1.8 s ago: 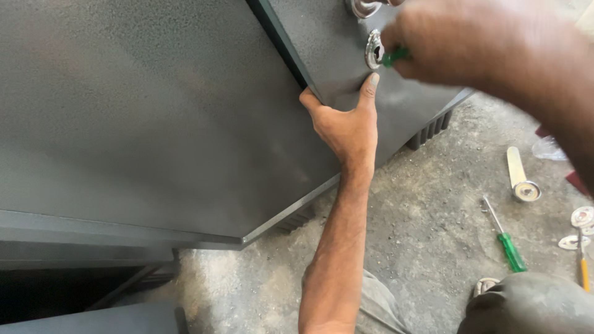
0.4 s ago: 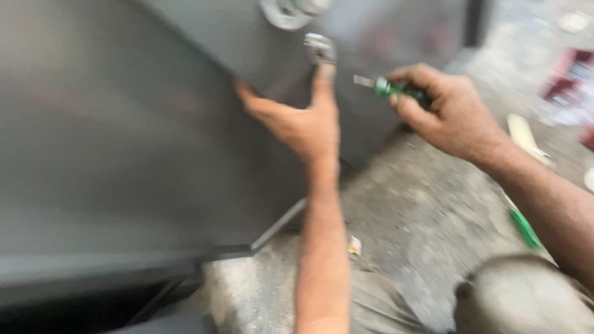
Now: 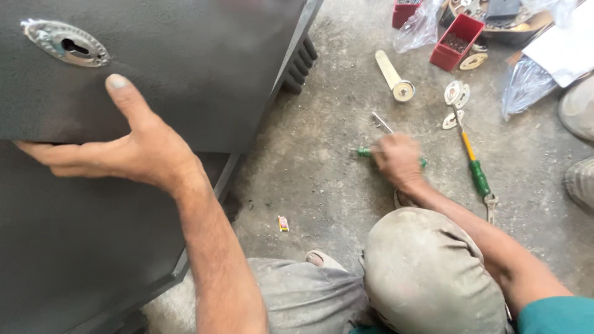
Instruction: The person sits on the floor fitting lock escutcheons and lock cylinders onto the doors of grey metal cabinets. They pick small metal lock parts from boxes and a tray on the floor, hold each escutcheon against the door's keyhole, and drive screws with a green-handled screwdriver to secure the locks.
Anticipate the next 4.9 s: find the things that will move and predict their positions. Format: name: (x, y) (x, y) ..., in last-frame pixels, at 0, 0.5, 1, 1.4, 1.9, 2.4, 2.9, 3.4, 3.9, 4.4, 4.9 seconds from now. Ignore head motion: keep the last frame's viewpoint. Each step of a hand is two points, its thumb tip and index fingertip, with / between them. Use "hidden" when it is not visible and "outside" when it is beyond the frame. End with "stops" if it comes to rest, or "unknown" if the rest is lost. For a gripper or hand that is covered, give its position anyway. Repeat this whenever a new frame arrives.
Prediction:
long green-handled screwdriver: (388, 129) (346, 91) (216, 64) (218, 67) (219, 65) (227, 71) (398, 117) stops
oval metal keyhole escutcheon: (68, 44) (103, 36) (96, 25) (95, 24) (85, 26) (88, 37) (85, 45) (93, 47) (96, 45) (94, 42) (97, 29)
grey metal cabinet door: (148, 65) (105, 0) (105, 0) (105, 0) (105, 0) (105, 0) (94, 12) (83, 6) (90, 7) (84, 2) outside
left hand: (117, 87)/(10, 140) (107, 69)/(113, 43) (128, 46)/(124, 20) (127, 39)/(118, 16) (120, 40)/(114, 17) (107, 70)/(60, 82) (123, 44)/outside (138, 71)/outside (131, 76)/(78, 62) (132, 69)/(69, 58) (133, 57)/(50, 46)
right hand: (375, 152)/(381, 144) (370, 112)/(362, 94) (262, 77)/(247, 40) (256, 78)/(240, 49) (245, 81)/(237, 59) (254, 92)/(234, 43) (394, 132)/(397, 122) (379, 156)/(382, 146) (379, 164)/(382, 153) (377, 166)/(380, 153) (381, 131)/(381, 114)

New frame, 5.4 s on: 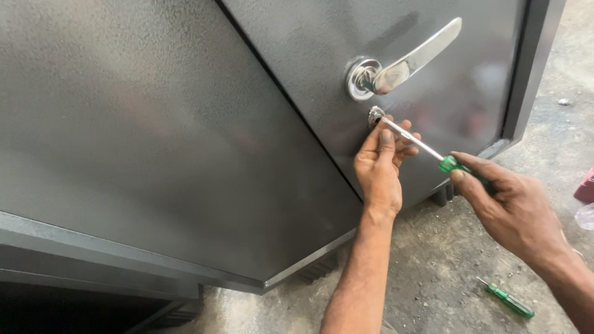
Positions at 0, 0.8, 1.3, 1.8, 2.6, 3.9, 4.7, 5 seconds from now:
long green-handled screwdriver: (445, 162) (448, 157) (447, 159) (457, 160) (449, 164) (372, 148) (455, 237) outside
oval metal keyhole escutcheon: (376, 117) (379, 117) (381, 118) (385, 117) (380, 114) (357, 123) (511, 276) (561, 325)
left hand: (388, 132)/(393, 118) (390, 129)/(391, 119) (396, 126)/(403, 118) (397, 125)/(406, 116) (379, 127)/(382, 109) (335, 133)/(335, 137) (426, 221)/(426, 220) (559, 313)/(556, 309)
right hand: (456, 179)/(459, 157) (455, 175)/(456, 151) (465, 180)/(461, 151) (468, 189)/(465, 157) (449, 181)/(453, 154) (358, 145)/(371, 130) (442, 240)/(437, 225) (554, 325)/(553, 320)

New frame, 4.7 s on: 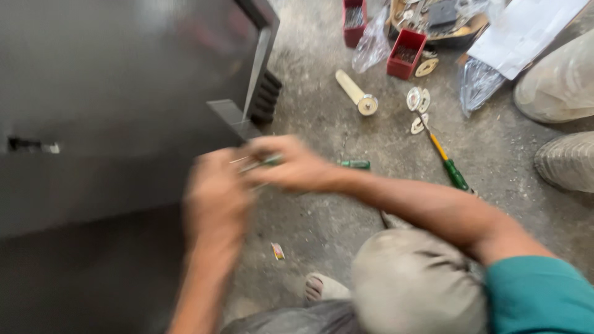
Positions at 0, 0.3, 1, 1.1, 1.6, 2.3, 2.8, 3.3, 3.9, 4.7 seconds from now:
short green screwdriver: (354, 164) (354, 164) (354, 164) (354, 164) (354, 164) (354, 164) (354, 164) (354, 164) (344, 168) (338, 169)
long green-handled screwdriver: (267, 161) (397, 159) (427, 146) (429, 146) (440, 144) (439, 155) (463, 139) (462, 116) (469, 122) (477, 131)
oval metal keyhole escutcheon: (328, 152) (380, 155) (408, 149) (407, 154) (419, 150) (424, 156) (437, 133) (451, 126) stops
oval metal keyhole escutcheon: (420, 123) (420, 123) (420, 123) (420, 123) (420, 123) (420, 123) (420, 123) (420, 123) (406, 130) (386, 140)
left hand: (230, 172)/(230, 170) (375, 149)/(373, 146) (402, 151)/(399, 143) (397, 146)/(396, 142) (411, 143)/(414, 137) (414, 155)/(405, 158) (394, 135)/(396, 153) (372, 136)/(376, 139) (375, 166)/(365, 160) (378, 154)/(375, 149)
right hand: (254, 179)/(245, 165) (376, 160)/(375, 156) (413, 151)/(414, 147) (411, 150)/(413, 147) (421, 149)/(417, 145) (421, 159)/(424, 151) (443, 138)/(446, 136) (456, 129)/(462, 115) (430, 125)/(431, 123) (393, 142)/(389, 143)

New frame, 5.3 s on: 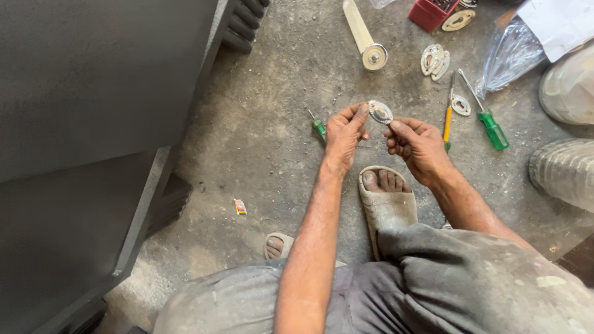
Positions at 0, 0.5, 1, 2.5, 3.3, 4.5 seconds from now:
oval metal keyhole escutcheon: (380, 112) (378, 113) (391, 115) (387, 117) (378, 126) (309, 107)
red box of dark screws: (433, 11) (433, 11) (433, 11) (433, 11) (404, 7) (390, 23)
left hand: (365, 107)/(370, 107) (364, 105)/(368, 107) (373, 120)/(377, 121) (379, 107)/(382, 113) (371, 114)/(373, 120) (296, 96)/(300, 105)
right hand: (397, 124)/(390, 122) (394, 127)/(387, 126) (411, 113)/(404, 115) (389, 116)/(381, 108) (395, 33)/outside (391, 100)/(416, 77)

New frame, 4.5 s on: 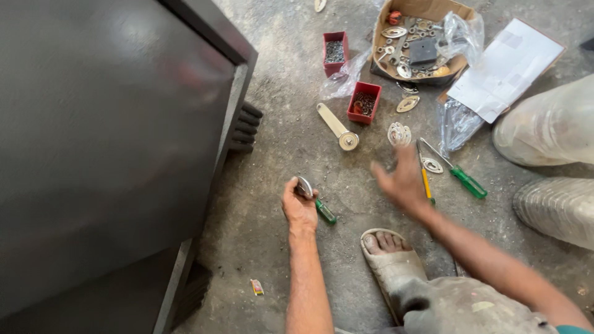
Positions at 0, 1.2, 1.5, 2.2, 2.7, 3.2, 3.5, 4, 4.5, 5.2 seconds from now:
oval metal keyhole escutcheon: (304, 187) (313, 187) (317, 187) (259, 205) (216, 218) (165, 283) (189, 271) (261, 215) (264, 177) (332, 122)
cardboard tray of lock parts: (422, 42) (422, 42) (422, 42) (422, 42) (422, 42) (422, 42) (422, 42) (422, 42) (422, 42) (407, 63)
clear plastic bag of metal parts: (461, 39) (475, 29) (454, 48) stops
left hand: (294, 179)/(298, 186) (305, 178)/(308, 181) (306, 178)/(309, 181) (247, 199)/(255, 201) (203, 211)/(211, 217) (144, 287)/(163, 281) (173, 255)/(190, 265) (245, 200)/(253, 207) (252, 164)/(261, 172) (326, 109)/(330, 118)
right hand: (373, 171)/(389, 149) (489, 38)/(499, 23) (373, 104)/(384, 69) (411, 126)/(412, 122) (436, 242)/(440, 232) (363, 248)/(350, 239) (354, 282)/(352, 272) (457, 256)/(473, 252) (438, 125)/(442, 113) (394, 117)/(392, 105)

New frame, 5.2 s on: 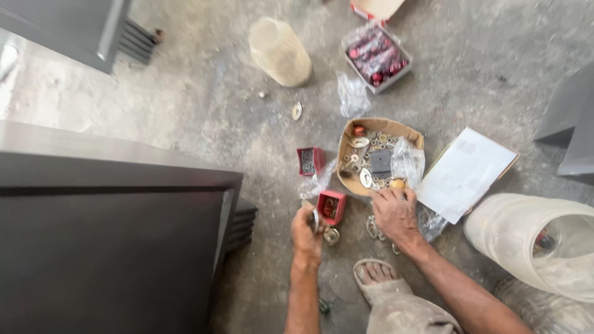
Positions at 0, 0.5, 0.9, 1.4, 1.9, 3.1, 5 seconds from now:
oval metal keyhole escutcheon: (315, 220) (315, 246) (301, 255) (305, 254) hidden hidden (355, 125)
cardboard tray of lock parts: (379, 159) (382, 159) (382, 159) (385, 162) (373, 176) (381, 164) (381, 164)
left hand: (309, 208)/(313, 217) (307, 234)/(312, 239) (295, 244)/(299, 250) (299, 240)/(302, 252) (319, 213)/(317, 207) (339, 192)/(331, 173) (357, 129)/(347, 117)
right hand: (375, 205)/(372, 194) (329, 189)/(326, 173) (313, 196)/(312, 180) (384, 206)/(381, 199) (364, 147)/(370, 141) (329, 187)/(334, 181) (327, 29)/outside

